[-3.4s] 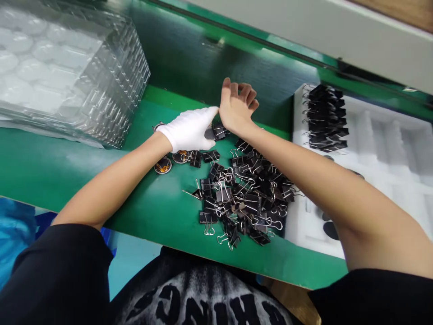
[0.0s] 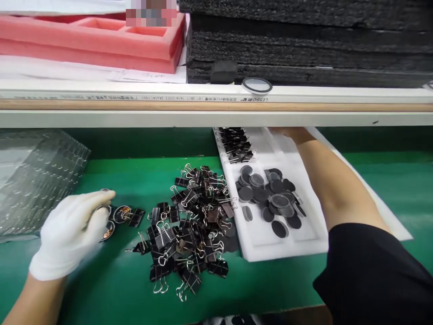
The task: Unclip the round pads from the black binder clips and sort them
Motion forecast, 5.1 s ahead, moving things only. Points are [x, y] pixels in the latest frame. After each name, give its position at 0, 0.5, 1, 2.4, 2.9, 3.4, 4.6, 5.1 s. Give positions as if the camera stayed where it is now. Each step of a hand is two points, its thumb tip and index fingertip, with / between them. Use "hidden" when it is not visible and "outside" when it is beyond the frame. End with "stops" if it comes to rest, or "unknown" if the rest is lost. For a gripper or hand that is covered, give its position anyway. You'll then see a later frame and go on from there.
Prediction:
black binder clip: [229, 147] [250, 127] stops
black binder clip: [240, 147] [258, 128] stops
round part with orange circuit: [122, 214] [122, 214] [129, 211] [153, 184] [157, 184] [149, 187] [153, 185] [156, 186]
dark round pad: hidden hidden [255, 177] [153, 182] [155, 182] [149, 186] [153, 182] [156, 184]
black binder clip: hidden hidden hidden hidden hidden [164, 184] [171, 180] [173, 180]
left hand: [104, 211]/[118, 195] [82, 213]/[95, 198] [129, 219]/[130, 204] [151, 190]/[153, 177] [152, 193]/[161, 172] [152, 197]/[153, 179] [154, 191]/[157, 174] [156, 193]/[159, 169]

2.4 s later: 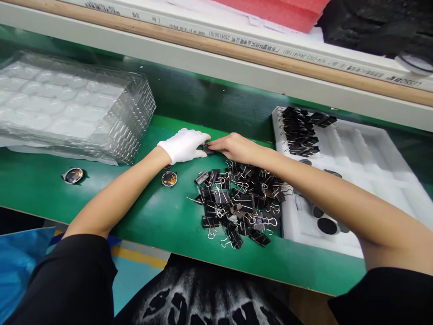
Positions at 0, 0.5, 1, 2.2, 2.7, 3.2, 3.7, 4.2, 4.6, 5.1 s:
round part with orange circuit: [206, 148] [211, 149] [202, 150] [207, 149] [209, 150] [206, 149] [200, 156] [206, 150] [206, 149] [211, 148]
dark round pad: [208, 146] [211, 147] [202, 149] [207, 147] [209, 149] [206, 147] [200, 154] [206, 149] [206, 148] [211, 146]
black binder clip: hidden hidden [219, 150] [217, 151] [218, 151] [210, 144] [195, 148] [199, 148] [200, 149] [205, 149]
black binder clip: hidden hidden hidden hidden hidden [239, 157] [226, 151] [218, 145] stops
left hand: [205, 153]/[205, 142] [207, 156]/[217, 139] [204, 159]/[206, 144] [208, 154]/[211, 140] [210, 157]/[215, 136] [211, 156]/[208, 129] [198, 163]/[203, 141] [203, 157]/[197, 146] [204, 155]/[196, 145] [211, 153]/[201, 144]
right hand: [219, 149]/[206, 153] [228, 147]/[216, 146] [228, 146]/[225, 147] [217, 121]/[224, 117] [220, 121]/[227, 119] [220, 112]/[219, 116] [229, 151]/[233, 150] [209, 119]/[214, 121] [213, 115]/[211, 119] [219, 112]/[218, 121]

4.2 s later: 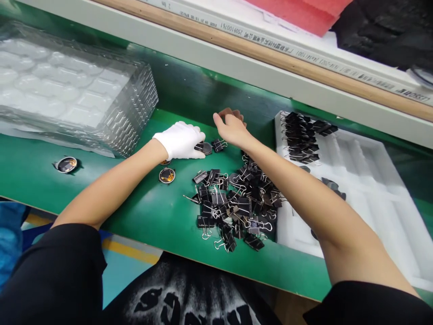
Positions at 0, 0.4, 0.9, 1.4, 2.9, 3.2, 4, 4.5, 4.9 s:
round part with orange circuit: [206, 149] [206, 147] [211, 147] [213, 143] hidden hidden hidden hidden hidden
dark round pad: [206, 148] [206, 147] [211, 145] [213, 141] hidden hidden hidden hidden hidden
black binder clip: [199, 146] [200, 147] [205, 147] [206, 143] [317, 130] [324, 129] stops
black binder clip: [219, 144] [218, 146] [220, 146] [221, 143] [329, 134] [334, 134] stops
round part with orange circuit: hidden hidden hidden hidden [166, 142] [166, 142] [213, 153] stops
dark round pad: hidden hidden hidden hidden hidden hidden [312, 164] [213, 152] [214, 149]
left hand: [203, 156]/[197, 144] [204, 153]/[196, 143] [211, 152]/[202, 142] [213, 146]/[204, 141] [172, 136]/[175, 128] [153, 149]/[161, 134] [213, 160]/[221, 137] [214, 162]/[221, 138] [218, 162]/[214, 146]
right hand: [212, 117]/[217, 120] [215, 113]/[213, 117] [222, 111]/[220, 120] [220, 104]/[218, 118] [332, 138]/[342, 136] [319, 182]/[310, 167] [311, 167]/[300, 161] [215, 154]/[220, 150] [246, 178]/[238, 167]

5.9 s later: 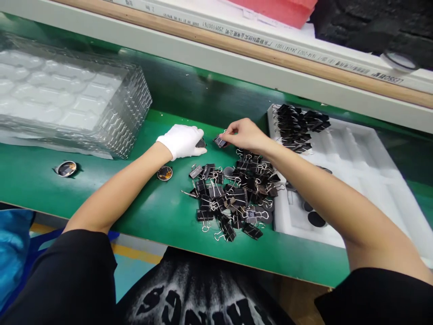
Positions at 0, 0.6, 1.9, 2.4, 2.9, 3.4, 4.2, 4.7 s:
round part with orange circuit: [201, 144] [198, 142] [203, 145] [198, 141] [203, 139] [205, 141] [210, 139] [222, 140]
dark round pad: [201, 143] [198, 140] [203, 143] [198, 139] [204, 138] [205, 140] [210, 138] [222, 138]
black binder clip: [221, 141] [209, 144] [210, 145] [204, 139] [197, 138] [199, 140] [204, 139] [214, 139]
black binder clip: hidden hidden hidden [247, 141] [216, 142] [219, 146] [218, 142] [228, 141]
left hand: [205, 151]/[196, 141] [201, 148]/[197, 138] [209, 150]/[200, 141] [205, 147]/[203, 130] [199, 146]/[196, 129] [199, 147]/[194, 137] [208, 143]/[207, 133] [215, 121]/[201, 143]
right hand: [220, 136]/[226, 141] [207, 136]/[220, 145] [212, 114]/[212, 118] [250, 139]/[249, 135] [221, 139]/[221, 142] [207, 112]/[212, 119] [222, 102]/[215, 113] [223, 143]/[221, 141]

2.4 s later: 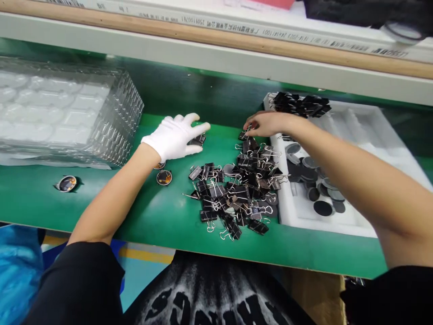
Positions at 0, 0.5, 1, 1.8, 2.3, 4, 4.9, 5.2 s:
round part with orange circuit: [194, 142] [200, 139] [202, 141] [207, 139] [217, 139] hidden hidden hidden
dark round pad: [194, 140] [200, 138] [202, 140] [207, 137] [218, 137] hidden hidden hidden
black binder clip: [200, 139] [193, 139] [195, 140] [201, 139] [210, 139] hidden hidden hidden
black binder clip: [244, 135] [213, 140] [216, 144] [215, 140] [224, 139] hidden hidden hidden
round part with orange circuit: [159, 164] [159, 164] [159, 164] [159, 164] [159, 164] [159, 164] [203, 148] [201, 149]
dark round pad: hidden hidden hidden hidden hidden hidden [246, 139] [207, 147]
left hand: [201, 147]/[199, 130] [195, 146]/[191, 130] [196, 147]/[190, 138] [204, 143]/[202, 133] [209, 121]/[197, 145] [160, 184]/[151, 151] [206, 153]/[207, 128] [205, 155]/[206, 128]
right hand: [247, 133]/[246, 129] [217, 137]/[218, 140] [201, 111]/[207, 117] [215, 99]/[209, 111] [219, 142]/[217, 139] [313, 154]/[308, 142] [248, 139]/[248, 137] [207, 145]/[210, 145]

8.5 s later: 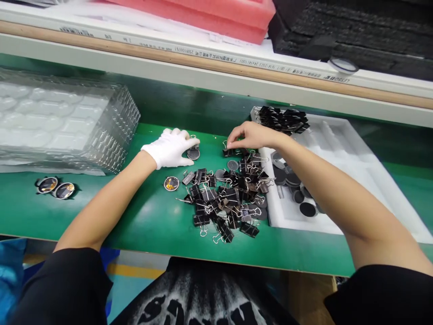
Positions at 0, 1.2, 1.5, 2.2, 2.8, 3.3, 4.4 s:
round part with orange circuit: [194, 154] [197, 148] [202, 148] [202, 138] [314, 122] [301, 126] hidden
dark round pad: [194, 153] [197, 147] [202, 147] [202, 136] [314, 120] [301, 124] hidden
black binder clip: [192, 145] [189, 147] [195, 147] [195, 136] [309, 120] [303, 128] [303, 128]
black binder clip: [229, 152] [209, 150] [210, 150] [210, 139] [322, 123] [311, 131] [311, 131]
round part with orange circuit: [171, 183] [171, 183] [171, 183] [171, 183] [171, 183] [171, 183] [172, 161]
left hand: [192, 162]/[196, 144] [194, 152]/[194, 142] [198, 153]/[200, 141] [192, 118]/[191, 140] [192, 127]/[192, 139] [193, 128]/[193, 139] [177, 166]/[173, 156]
right hand: [226, 149]/[228, 150] [207, 119]/[206, 126] [210, 120]/[210, 125] [206, 146]/[206, 136] [315, 126]/[313, 117] [306, 132]/[312, 120] [231, 157]/[227, 157]

